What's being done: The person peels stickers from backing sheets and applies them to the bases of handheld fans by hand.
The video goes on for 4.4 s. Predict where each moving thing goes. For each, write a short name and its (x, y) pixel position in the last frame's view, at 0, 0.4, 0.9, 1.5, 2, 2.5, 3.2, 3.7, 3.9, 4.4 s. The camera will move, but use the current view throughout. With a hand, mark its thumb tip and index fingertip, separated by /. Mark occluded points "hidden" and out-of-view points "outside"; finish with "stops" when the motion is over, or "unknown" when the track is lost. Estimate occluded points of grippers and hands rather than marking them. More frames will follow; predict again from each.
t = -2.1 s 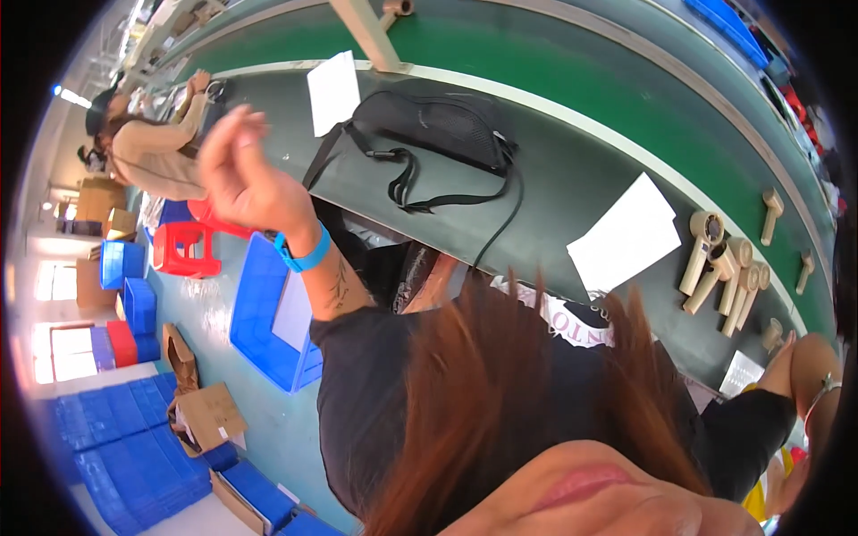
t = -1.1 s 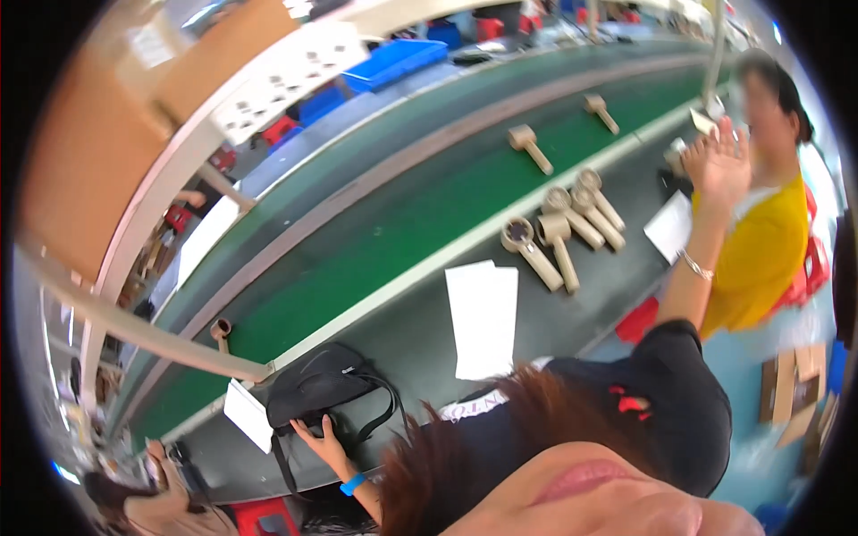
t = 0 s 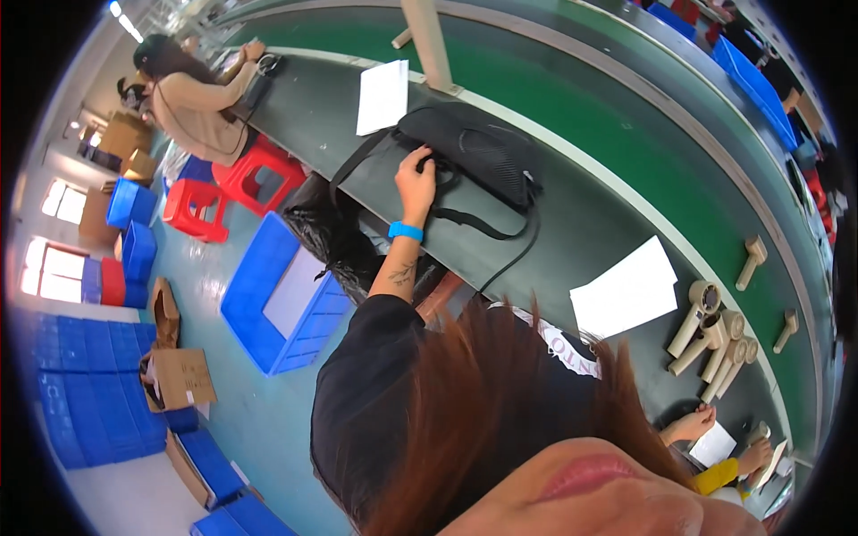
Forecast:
beige handheld fan: (725, 368) (725, 368) (725, 368) (741, 366) (747, 373) (758, 377) (757, 402) stops
beige handheld fan: (739, 363) (739, 363) (739, 363) (739, 363) (739, 363) (739, 363) (739, 363) (735, 382) (740, 395) (741, 399)
left hand: (430, 160)/(428, 149) (405, 153)/(406, 144) (595, 187)/(609, 181) (699, 283)/(708, 288) (711, 339)/(717, 342) (718, 379)/(728, 371) (672, 381)/(685, 379) (699, 390)/(714, 383) (715, 403)/(728, 394) (725, 394)/(725, 392)
right hand: (709, 410)/(710, 406) (700, 401)/(705, 397) (683, 392)/(706, 390) (721, 389)/(730, 380) (727, 394)/(731, 379) (721, 386)/(728, 372) (702, 401)/(716, 396) (709, 400)/(718, 394) (715, 407)/(726, 399) (718, 409)/(726, 398)

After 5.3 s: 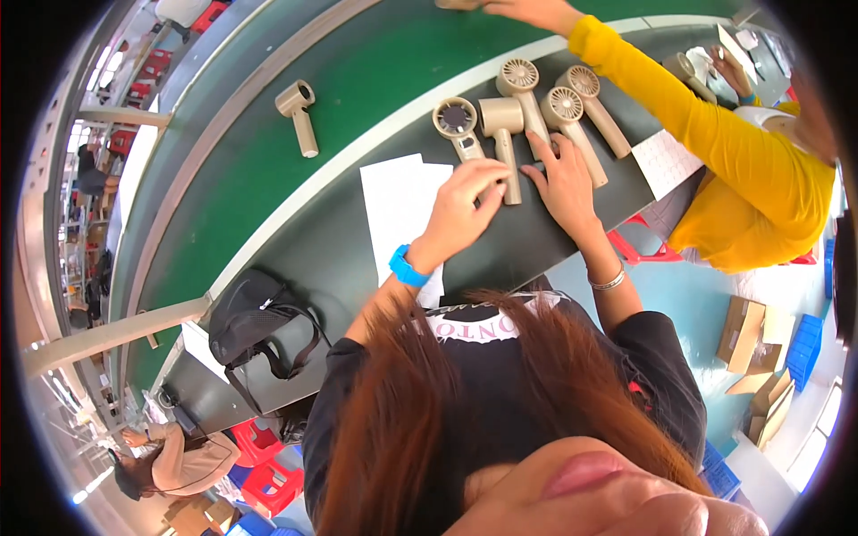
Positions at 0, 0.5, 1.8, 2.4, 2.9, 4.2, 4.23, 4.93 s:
beige handheld fan: (463, 135) (463, 135) (463, 135) (472, 128) (457, 100) (471, 88) (472, 86) (472, 123)
beige handheld fan: (504, 141) (504, 141) (504, 141) (504, 141) (502, 112) (525, 97) (526, 95) (513, 139)
beige handheld fan: (528, 105) (546, 120) (542, 126) (552, 92) stops
left hand: (498, 187)/(504, 172) (537, 164)/(541, 143) (539, 147)/(540, 137) (496, 194)/(504, 157) (459, 135)/(462, 109) (465, 116)/(468, 88) (465, 116)/(467, 88) (505, 165)/(503, 149)
right hand: (538, 159)/(535, 134) (554, 166)/(556, 132) (565, 151)/(554, 130) (532, 195)/(518, 169) (531, 149)/(521, 119) (534, 135)/(535, 111) (532, 136)/(533, 111) (564, 166)/(549, 144)

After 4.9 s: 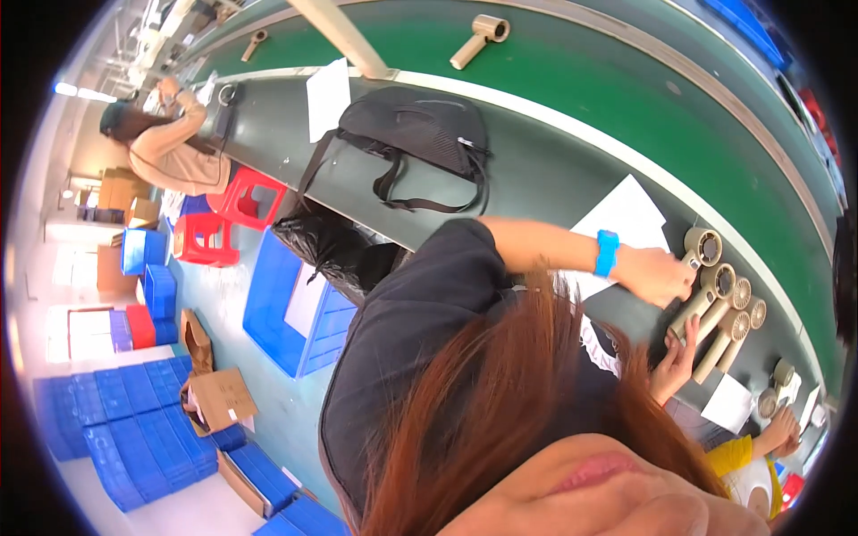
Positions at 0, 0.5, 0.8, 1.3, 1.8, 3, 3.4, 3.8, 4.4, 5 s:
beige handheld fan: (480, 39) (480, 33) (481, 27) (611, 168) (617, 196) (622, 198) (587, 239) (562, 227) (543, 256) (530, 231)
left hand: (668, 297)/(677, 288) (454, 50)/(443, 41) (473, 25)/(466, 13) (596, 177)/(586, 111) (603, 201)/(615, 167) (598, 210)/(613, 188) (600, 230)/(614, 202) (557, 227)/(540, 181) (549, 234)/(558, 216) (530, 231)/(507, 192)
right hand: (677, 339)/(689, 319) (696, 324)/(706, 305) (688, 274)/(691, 254) (594, 174)/(609, 138) (596, 194)/(613, 157) (587, 212)/(600, 181) (589, 235)/(602, 209) (555, 237)/(565, 212) (533, 243)/(542, 203) (507, 255)/(523, 207)

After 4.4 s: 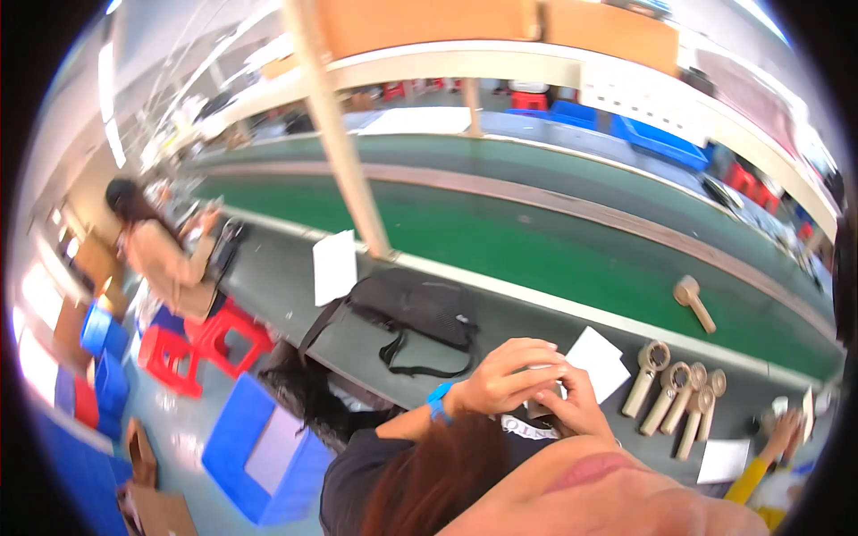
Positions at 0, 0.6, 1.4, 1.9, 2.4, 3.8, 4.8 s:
beige handheld fan: (546, 398) (546, 383) (569, 241) (555, 246) stops
left hand: (547, 383)/(558, 366) (530, 385)/(515, 358) (523, 368)/(535, 358) (521, 380)/(528, 375) (511, 383)/(518, 381) (498, 372)/(506, 371) (498, 376)/(506, 373)
right hand: (534, 392)/(537, 363) (520, 402)/(524, 368) (577, 262)/(564, 256) (583, 283)/(569, 262) (568, 368)/(568, 347) (699, 498)/(716, 494) (712, 481)/(720, 481)

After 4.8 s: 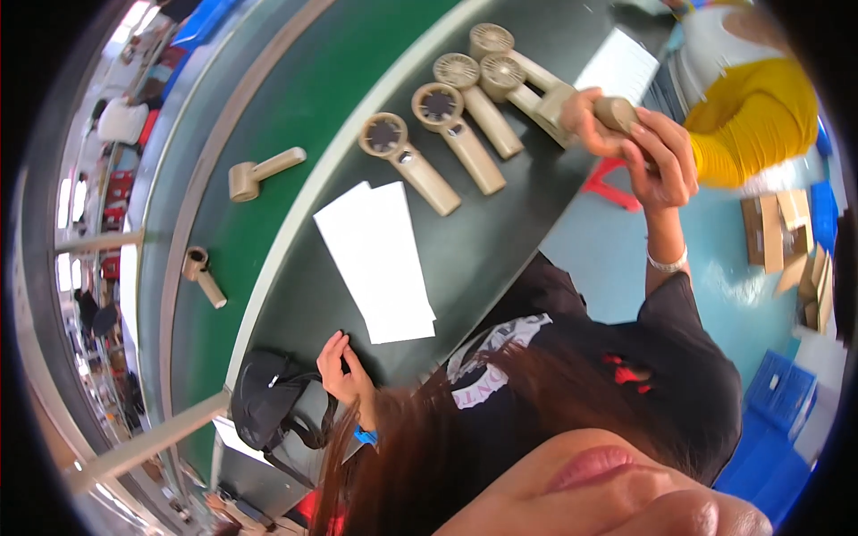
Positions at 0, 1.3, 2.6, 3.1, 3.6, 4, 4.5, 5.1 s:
beige handheld fan: (408, 161) (397, 200) (385, 224) (377, 209) (388, 205) (391, 204) (385, 194) (381, 192)
left hand: (342, 345)/(341, 335) (347, 336)/(345, 328) (395, 234)/(375, 200) (352, 234)/(367, 212) (382, 245)/(402, 226) (383, 230)/(402, 221) (358, 214)/(378, 205) (363, 209)/(382, 201)
right hand: (629, 134)/(640, 123) (393, 227)/(391, 188) (407, 242)/(370, 216) unknown

